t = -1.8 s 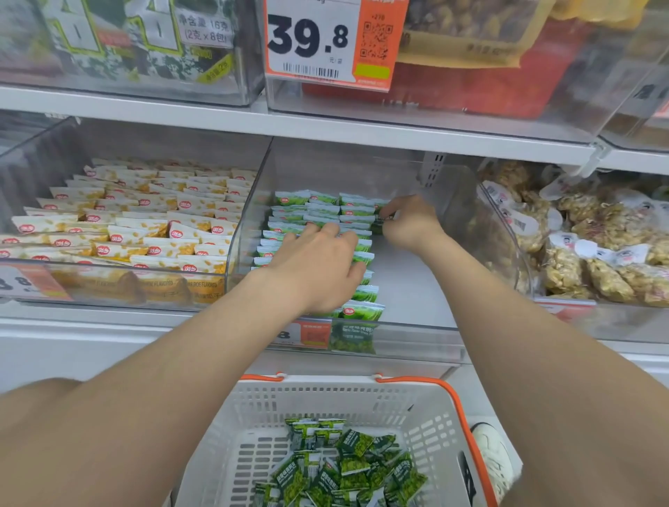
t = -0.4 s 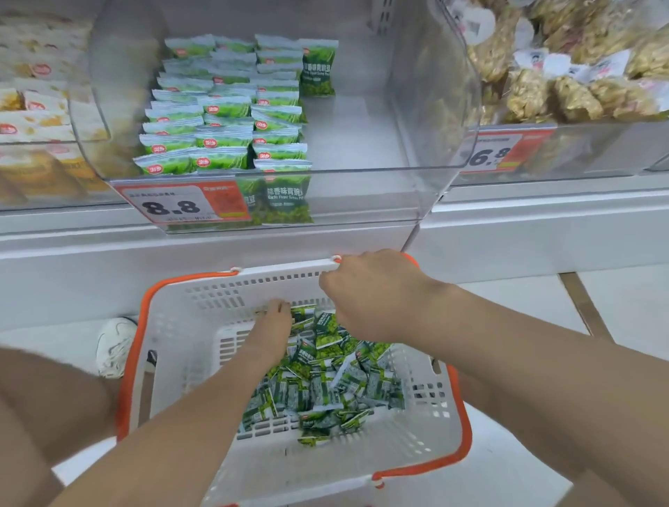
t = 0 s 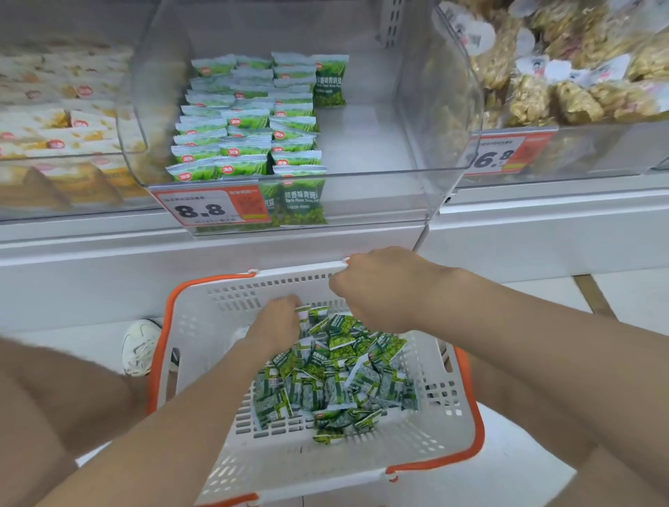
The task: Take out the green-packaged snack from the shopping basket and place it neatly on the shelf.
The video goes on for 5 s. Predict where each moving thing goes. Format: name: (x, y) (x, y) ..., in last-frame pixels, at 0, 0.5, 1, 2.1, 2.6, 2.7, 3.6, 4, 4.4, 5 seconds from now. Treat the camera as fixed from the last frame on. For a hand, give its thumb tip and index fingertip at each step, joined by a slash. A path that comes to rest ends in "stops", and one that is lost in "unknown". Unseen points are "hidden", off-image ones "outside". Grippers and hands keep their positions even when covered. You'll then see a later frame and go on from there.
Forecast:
green pea snack packet: (302, 319) (337, 271) (337, 118) (331, 90) stops
green pea snack packet: hidden hidden hidden hidden hidden hidden hidden (301, 333) (317, 262) (329, 132)
left hand: (289, 315)/(297, 309) (327, 259)/(349, 263) (319, 143)/(305, 157) (297, 150)/(286, 139) (313, 271)/(282, 273) (302, 307)/(288, 306) (282, 340)/(291, 327) (284, 313)/(294, 320) (318, 263)/(341, 272) (312, 155)/(293, 147)
right hand: (359, 289)/(358, 293) (337, 301)/(337, 255) (330, 106)/(340, 103) (346, 102)/(337, 91) (331, 165)/(318, 171) (329, 240)/(321, 243) (329, 315)/(314, 308) (339, 301)/(318, 310) (303, 280)/(314, 261) (309, 102)/(307, 118)

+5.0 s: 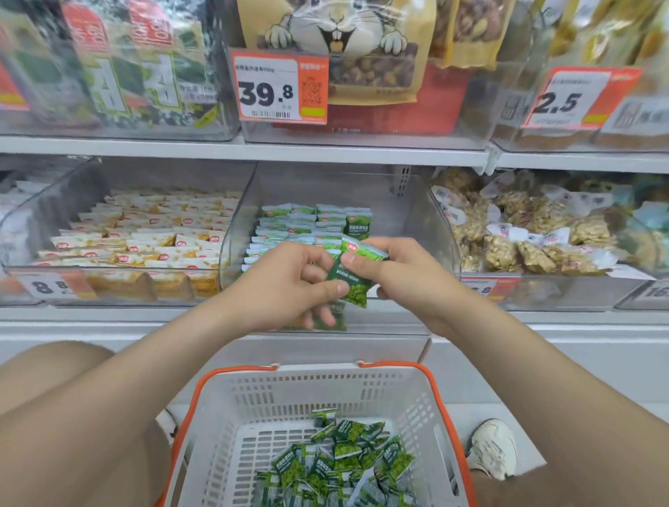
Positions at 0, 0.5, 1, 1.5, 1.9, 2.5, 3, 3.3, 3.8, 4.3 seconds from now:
green pea snack packet: (355, 272) (366, 237) (358, 232) stops
green pea snack packet: hidden hidden hidden hidden hidden hidden (329, 423) (349, 415) (366, 342) (360, 265)
left hand: (344, 287)/(331, 280) (340, 275)/(327, 255) (337, 276)/(325, 261) (328, 264)/(319, 261) (333, 365)/(323, 366) (314, 431)/(317, 427) (312, 433)/(319, 437) (329, 400)/(331, 396) (334, 346)/(361, 353) (357, 284)/(339, 284)
right hand: (345, 256)/(342, 263) (364, 233)/(374, 224) (355, 229)/(371, 220) (372, 247)/(366, 231) (352, 319)/(361, 324) (380, 418)/(380, 423) (386, 417)/(382, 421) (384, 393)/(382, 393) (358, 343)/(374, 335) (356, 254)/(360, 262)

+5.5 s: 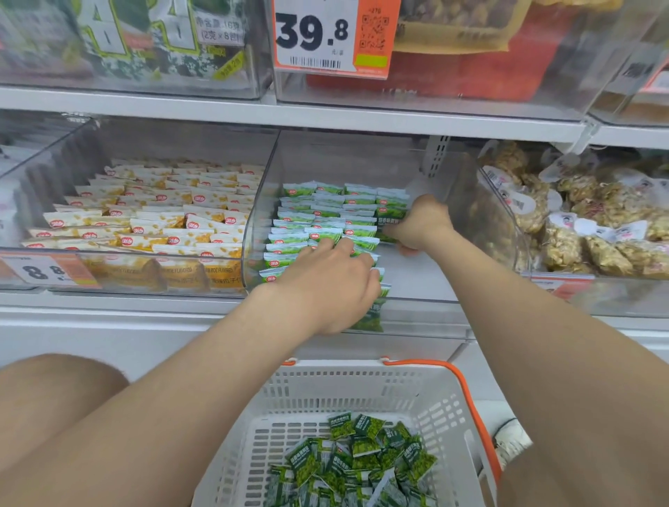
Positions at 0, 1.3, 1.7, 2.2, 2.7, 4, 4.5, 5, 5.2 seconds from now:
green pea snack packet: hidden hidden (352, 450) (387, 429) (419, 305) (390, 233) stops
left hand: (373, 269)/(355, 275) (342, 447)/(361, 424) (342, 452)/(351, 446) (409, 434)/(401, 403) (421, 276)/(414, 269) (374, 273)/(364, 266) (381, 289)/(348, 301) (317, 444)/(313, 455) (287, 467)/(298, 464)
right hand: (386, 229)/(410, 224) (419, 432)/(413, 438) (421, 431)/(416, 433) (432, 401)/(407, 401) (435, 325)/(403, 273) (381, 235)/(416, 212) (405, 237)/(397, 242) (405, 435)/(407, 439) (392, 428)/(392, 435)

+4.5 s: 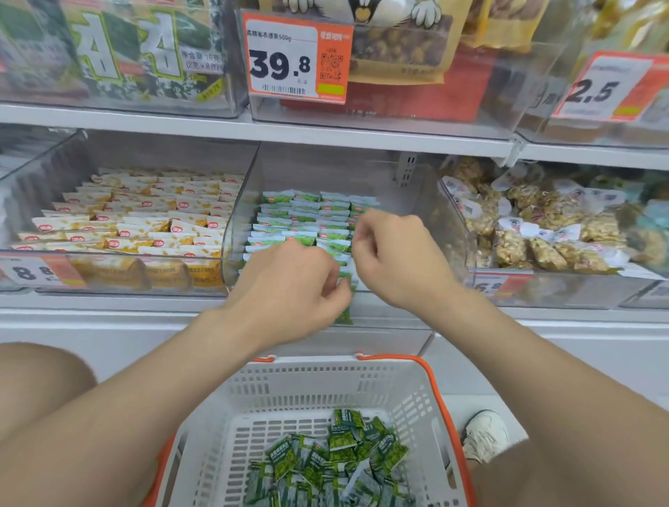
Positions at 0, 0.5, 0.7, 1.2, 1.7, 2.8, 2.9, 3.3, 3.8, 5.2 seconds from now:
green pea snack packet: hidden hidden hidden hidden (339, 393) (380, 242) (375, 246) (362, 241) hidden (361, 239)
left hand: (344, 283)/(316, 294) (295, 436)/(290, 445) (266, 461)/(277, 459) (267, 475)/(282, 457) (343, 371)/(339, 392) (340, 269)/(335, 232) (336, 269)/(331, 239) (329, 270)/(321, 259) (336, 285)/(319, 294) (254, 505)/outside
right hand: (365, 238)/(360, 242) (370, 417)/(372, 420) (360, 413)/(360, 419) (353, 415)/(358, 417) (387, 374)/(351, 366) (374, 238)/(411, 242) (371, 244)/(401, 243) (359, 240)/(386, 222) (377, 245)/(358, 248) (349, 433)/(349, 440)

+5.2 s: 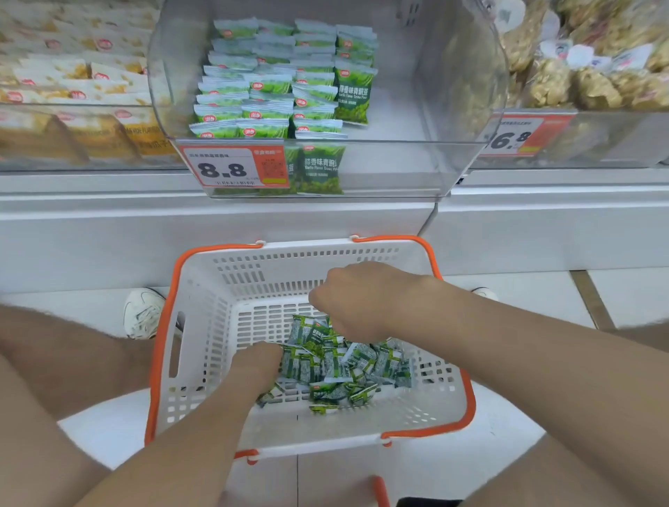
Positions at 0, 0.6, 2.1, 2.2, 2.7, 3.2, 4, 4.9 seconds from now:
green pea snack packet: hidden (307, 355) (330, 101) (323, 75) (346, 50) (356, 103) (351, 98) (351, 98)
left hand: (259, 368)/(267, 371) (293, 352)/(297, 348) (350, 114)/(298, 104) (336, 72)/(296, 86) (338, 68)/(309, 58) (312, 113)/(298, 108) (322, 217)/(301, 221) (266, 370)/(266, 345)
right hand: (341, 303)/(341, 309) (350, 283)/(337, 286) (336, 140)/(336, 105) (328, 95)/(327, 81) (344, 23)/(365, 61) (356, 91)/(380, 75) (340, 173)/(339, 183) (343, 305)/(341, 309)

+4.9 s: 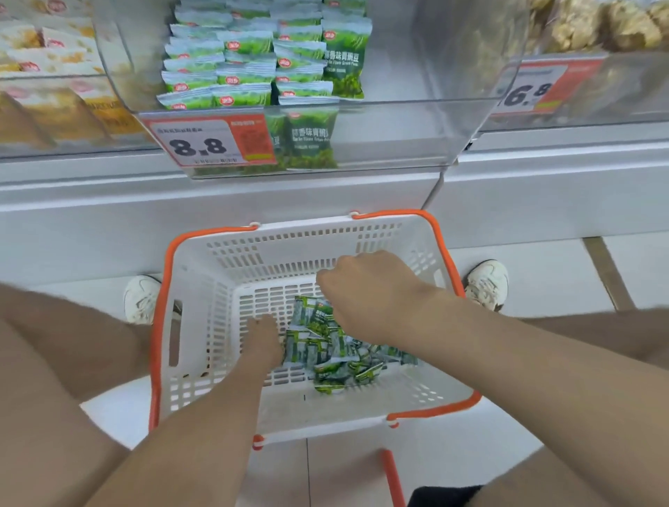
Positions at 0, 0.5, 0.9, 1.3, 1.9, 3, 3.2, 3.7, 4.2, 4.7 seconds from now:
green pea snack packet: hidden (292, 314) (341, 241) (355, 76) (363, 49) (346, 64) stops
green pea snack packet: hidden hidden hidden hidden hidden hidden hidden (351, 343) (354, 278) (366, 132)
left hand: (272, 353)/(271, 328) (301, 308)/(286, 301) (338, 215)/(348, 230) (371, 127)/(360, 133) (291, 60)/(284, 72) (326, 251)/(310, 261) (318, 312)/(312, 319) (350, 356)/(352, 345) (348, 269)/(362, 271) (384, 151)/(316, 162)
right hand: (344, 290)/(341, 294) (347, 272)/(336, 276) (349, 282)/(345, 221) (353, 104)/(360, 108) (364, 52)/(384, 30) (377, 280)/(359, 279) (391, 309)/(389, 315) (383, 317)/(379, 315) (390, 264)/(377, 246) (368, 117)/(376, 109)

